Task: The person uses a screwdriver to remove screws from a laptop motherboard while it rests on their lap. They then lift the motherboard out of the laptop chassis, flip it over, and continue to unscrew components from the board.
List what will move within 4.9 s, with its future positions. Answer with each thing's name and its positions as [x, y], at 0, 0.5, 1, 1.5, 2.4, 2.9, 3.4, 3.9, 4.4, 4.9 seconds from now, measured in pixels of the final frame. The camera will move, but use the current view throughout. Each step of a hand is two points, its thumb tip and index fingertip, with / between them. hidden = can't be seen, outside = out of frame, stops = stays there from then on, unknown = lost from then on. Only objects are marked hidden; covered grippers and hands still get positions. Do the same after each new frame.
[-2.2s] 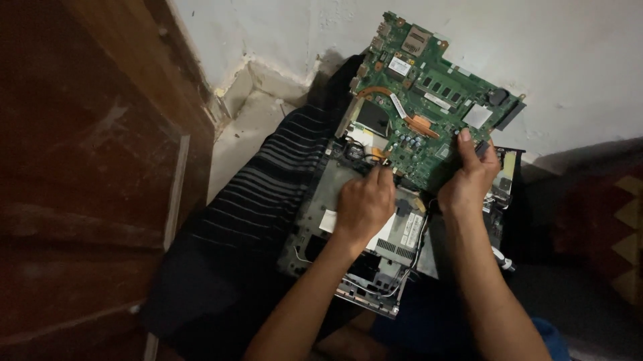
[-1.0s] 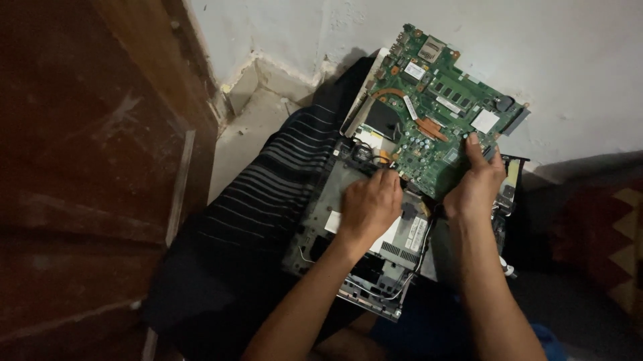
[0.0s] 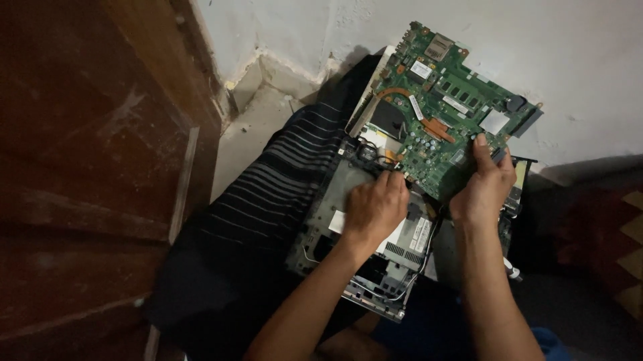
green laptop motherboard: [449, 112] [448, 113] [447, 114] [447, 114] [448, 115] [447, 116] [450, 118] [443, 128] [430, 133] [426, 137]
right hand: [485, 143]/[497, 142] [482, 139]/[480, 145] [482, 144]/[485, 147] [480, 142]/[483, 144] [481, 143]/[483, 145] [479, 140]/[484, 142] [481, 151]/[484, 151] [469, 163]/[471, 164] [455, 169]/[455, 180] [454, 174]/[452, 188]

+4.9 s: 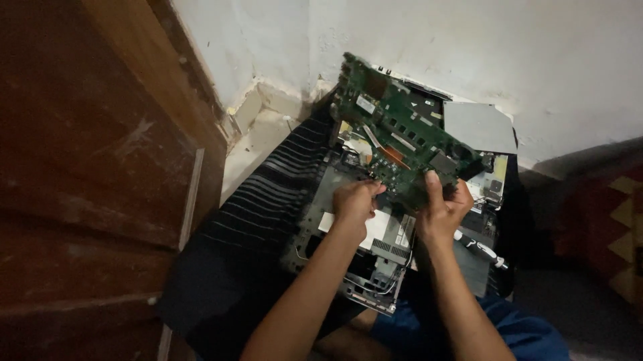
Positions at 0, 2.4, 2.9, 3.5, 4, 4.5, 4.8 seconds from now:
green laptop motherboard: [401, 141] [358, 243] stops
left hand: [380, 183]/[382, 185] [309, 235]/[291, 238] [308, 237]/[289, 237] [308, 235]/[286, 234] [387, 215]/[380, 191] [387, 210]/[379, 193] [388, 210]/[381, 194]

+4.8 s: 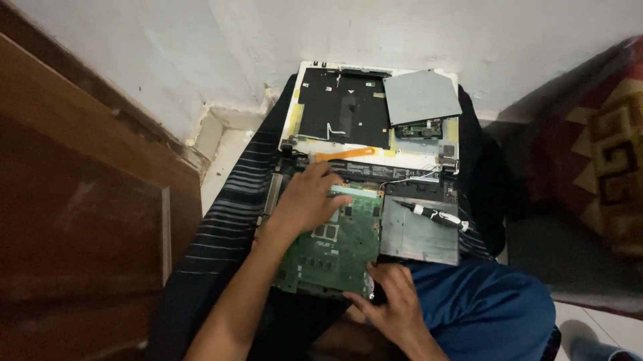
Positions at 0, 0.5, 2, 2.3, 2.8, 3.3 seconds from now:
green laptop motherboard: [323, 239] [324, 233] [357, 114] [357, 110] [358, 109] [352, 118]
left hand: [348, 200]/[341, 186] [347, 195]/[340, 175] [329, 187]/[324, 179] [334, 177]/[331, 175] [334, 176]/[335, 174] [334, 178]/[337, 179]
right hand: [347, 296]/[367, 268] [349, 290]/[370, 260] [383, 110]/[393, 113] [381, 106]/[391, 109] [380, 104]/[393, 107] [369, 115]/[384, 114]

